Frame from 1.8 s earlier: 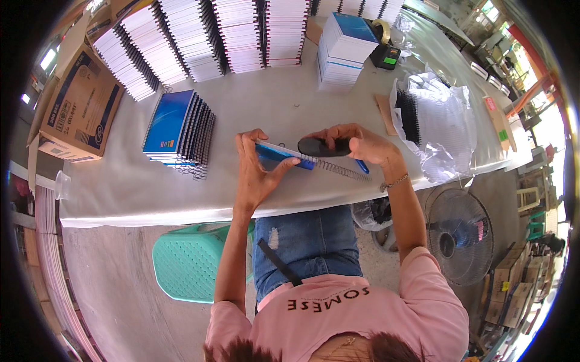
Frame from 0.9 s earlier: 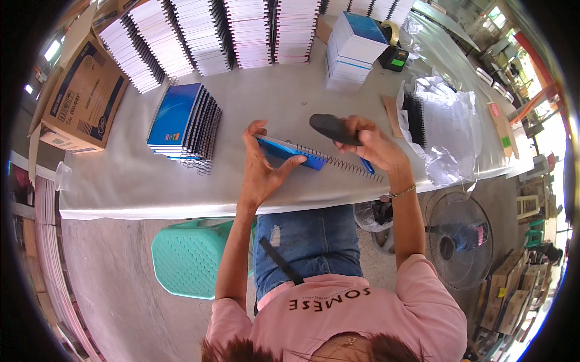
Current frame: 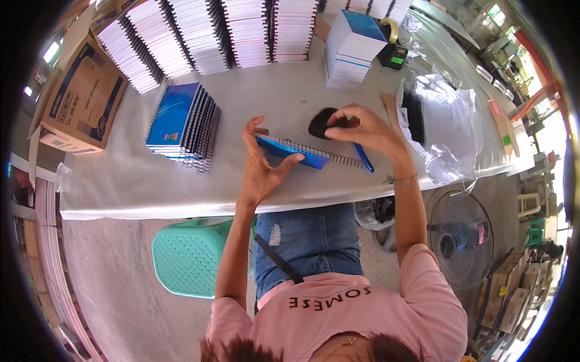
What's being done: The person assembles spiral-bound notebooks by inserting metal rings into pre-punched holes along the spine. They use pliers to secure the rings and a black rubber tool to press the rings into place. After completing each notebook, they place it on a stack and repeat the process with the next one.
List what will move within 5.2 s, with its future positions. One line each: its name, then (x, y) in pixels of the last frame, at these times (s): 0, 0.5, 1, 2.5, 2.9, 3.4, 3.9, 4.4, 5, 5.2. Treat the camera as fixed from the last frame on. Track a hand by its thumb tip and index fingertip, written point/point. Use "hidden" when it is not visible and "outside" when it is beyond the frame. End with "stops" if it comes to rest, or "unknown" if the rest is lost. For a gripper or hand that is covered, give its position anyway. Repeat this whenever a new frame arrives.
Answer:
blue notebook: (292, 152) (291, 152) (295, 150) (303, 146) (304, 145) (260, 122) (145, 109) (167, 116) stops
blue notebook: (364, 25) (364, 25) (364, 25) (364, 25) (364, 25) (364, 25) (364, 25) (364, 25) (365, 27) (376, 21)
black spiral coil: (321, 153) (307, 148) (304, 141) (309, 135) (305, 134) (268, 93) (212, 99) (157, 111) stops
black rubber tool: (328, 123) (312, 132) (325, 107) (337, 114) stops
blue-handled pliers: (362, 154) (362, 154) (362, 154) (291, 173) (295, 180) (348, 146) (365, 133) (373, 139) stops
left hand: (304, 159)/(258, 119) (305, 158)/(258, 116) (302, 151)/(263, 118) (282, 150)/(286, 138) (281, 155)/(285, 138) (239, 128)/(238, 116) (143, 57)/(164, 59) (217, 92)/(213, 93) (245, 81)/(251, 67) (276, 85)/(289, 64)
right hand: (328, 134)/(331, 126) (324, 143)/(320, 138) (323, 127)/(331, 101) (290, 183)/(299, 155) (288, 185)/(292, 170) (341, 146)/(344, 134) (357, 136)/(365, 120) (380, 93)/(381, 83) (376, 31)/(378, 38) (385, 30)/(389, 29)

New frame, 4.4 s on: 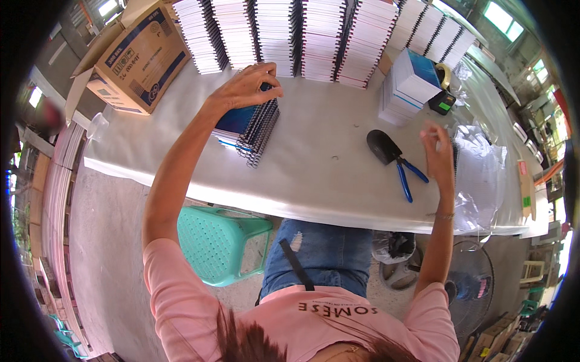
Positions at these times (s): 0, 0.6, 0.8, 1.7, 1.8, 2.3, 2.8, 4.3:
blue notebook: (423, 68) (423, 68) (434, 65) (331, 159) stops
black spiral coil: hidden hidden hidden hidden hidden (448, 170) (471, 155) (380, 164)
left hand: (279, 94)/(274, 94) (313, 92)/(321, 82) (342, 104)/(358, 89) (320, 155)/(327, 147) (327, 159)/(330, 149) (358, 170)/(337, 151) (354, 163)/(336, 148) (355, 165)/(341, 151)
right hand: (423, 132)/(426, 123) (430, 73)/(431, 80) (438, 74)/(442, 74) (450, 177)/(454, 179) (451, 174)/(454, 179) (447, 173)/(449, 176) (472, 162)/(471, 162) (371, 167)/(374, 157)

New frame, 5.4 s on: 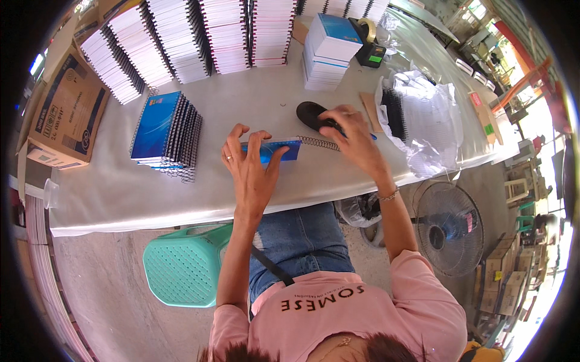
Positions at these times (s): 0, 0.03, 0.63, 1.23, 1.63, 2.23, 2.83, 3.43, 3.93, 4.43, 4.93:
blue notebook: (269, 151) (270, 151) (261, 154) (262, 156) (261, 155) (261, 157) (260, 159) (263, 163) (262, 162) (268, 158) (275, 148)
black spiral coil: (321, 144) (322, 144) (324, 154) (322, 163) (319, 170) (319, 173) (303, 175) (294, 171) (282, 168) (279, 154) (282, 137)
black rubber tool: (314, 116) (317, 117) (301, 123) (318, 131) (300, 133) (302, 151) (289, 143) (281, 144) (270, 144) (273, 123) (271, 129)
left hand: (281, 150)/(267, 137) (280, 151)/(267, 138) (276, 157)/(250, 142) (271, 159)/(243, 140) (270, 162)/(242, 145) (272, 162)/(240, 138) (273, 170)/(240, 134) (272, 168)/(241, 134) (272, 166)/(242, 131) (267, 158)/(244, 135) (254, 149)/(247, 143)
right hand: (327, 133)/(329, 113) (333, 131)/(338, 107) (315, 149)/(311, 126) (331, 150)/(311, 136) (313, 165)/(304, 148) (312, 162)/(304, 149) (301, 171)/(298, 154) (291, 167)/(285, 152) (281, 164)/(275, 151) (276, 143)/(278, 113) (363, 149)/(372, 131)

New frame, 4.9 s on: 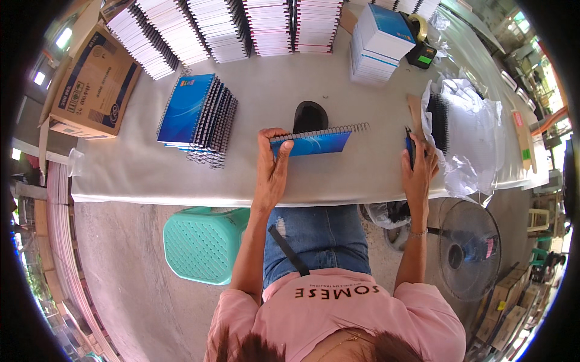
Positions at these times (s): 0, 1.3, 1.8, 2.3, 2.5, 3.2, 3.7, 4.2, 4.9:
blue notebook: (311, 143) (318, 171) (319, 175) (207, 100) (175, 101) (183, 105) stops
blue notebook: (391, 24) (391, 24) (391, 24) (391, 24) (391, 24) (392, 21) (409, 20) (315, 134) (291, 158)
black spiral coil: (320, 133) (314, 154) (314, 158) (180, 87) (152, 90) (167, 100) stops
blue-handled pliers: (411, 148) (308, 207) (307, 211) (379, 142) (393, 140) stops
left hand: (289, 141)/(283, 133) (285, 177)/(287, 166) (284, 190)/(287, 174) (175, 115)/(169, 114) (150, 105)/(148, 109) (156, 124)/(143, 123) (256, 113)/(250, 106) (285, 130)/(289, 120) (327, 165)/(298, 148)
right hand: (402, 154)/(413, 136) (308, 221)/(308, 181) (306, 227)/(301, 196) (363, 156)/(381, 127) (383, 139)/(400, 118) (403, 30)/(402, 40) (416, 37)/(418, 36) (430, 121)/(436, 114) (465, 127)/(465, 127)

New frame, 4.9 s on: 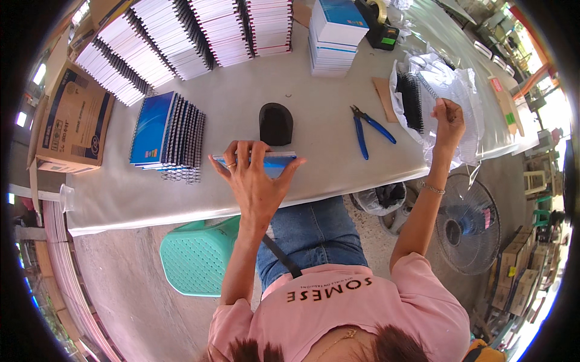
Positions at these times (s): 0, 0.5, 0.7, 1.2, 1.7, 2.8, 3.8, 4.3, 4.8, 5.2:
black spiral coil: (430, 90) (440, 92) (436, 93) (441, 93) (437, 107) (311, 153) (314, 150) (327, 177) (324, 181) (323, 189)
black rubber tool: (275, 124) (275, 124) (275, 124) (275, 124) (275, 124) (275, 124) (275, 124) (301, 149) (309, 137) (316, 171)
left hand: (300, 162)/(268, 150) (292, 162)/(269, 158) (292, 161)/(271, 156) (292, 164)/(269, 157) (292, 163)/(269, 156) (295, 164)/(271, 152) (277, 161)/(241, 149) (281, 172)/(242, 151) (284, 176)/(247, 151) (288, 178)/(244, 144)
right hand: (438, 100)/(439, 101) (453, 107)/(459, 106) (445, 106)/(450, 104) (455, 112)/(458, 104) (458, 108)/(451, 93) (300, 162)/(301, 150) (283, 135)/(283, 117) (330, 162)/(313, 154) (311, 161)/(317, 140) (330, 181)/(317, 167)

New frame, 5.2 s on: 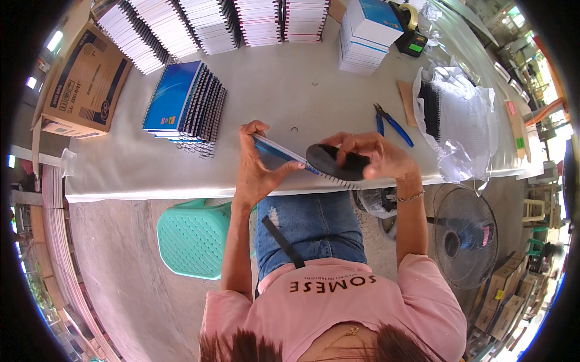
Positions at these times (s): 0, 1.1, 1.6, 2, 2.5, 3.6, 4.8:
blue notebook: (285, 155) (286, 158) (271, 144) (293, 159) (300, 147) (301, 144) (136, 78)
black spiral coil: (338, 181) (315, 169) (317, 170) (319, 170) (308, 139) (307, 132) (130, 52)
black rubber tool: (337, 162) (317, 143) (305, 168) (304, 144) (326, 113) stops
blue-handled pliers: (388, 123) (388, 123) (388, 123) (388, 123) (388, 123) (291, 174) (391, 122)
left hand: (304, 166)/(264, 126) (303, 172)/(263, 121) (300, 169)/(267, 120) (307, 173)/(271, 120) (301, 150)/(267, 125) (278, 148)/(277, 141) (87, 89)/(100, 70)
right hand: (349, 174)/(336, 158) (329, 174)/(328, 162) (324, 197)/(320, 178) (320, 169)/(317, 153) (332, 128)/(347, 96) (294, 188)/(293, 154) (382, 120)/(382, 106)

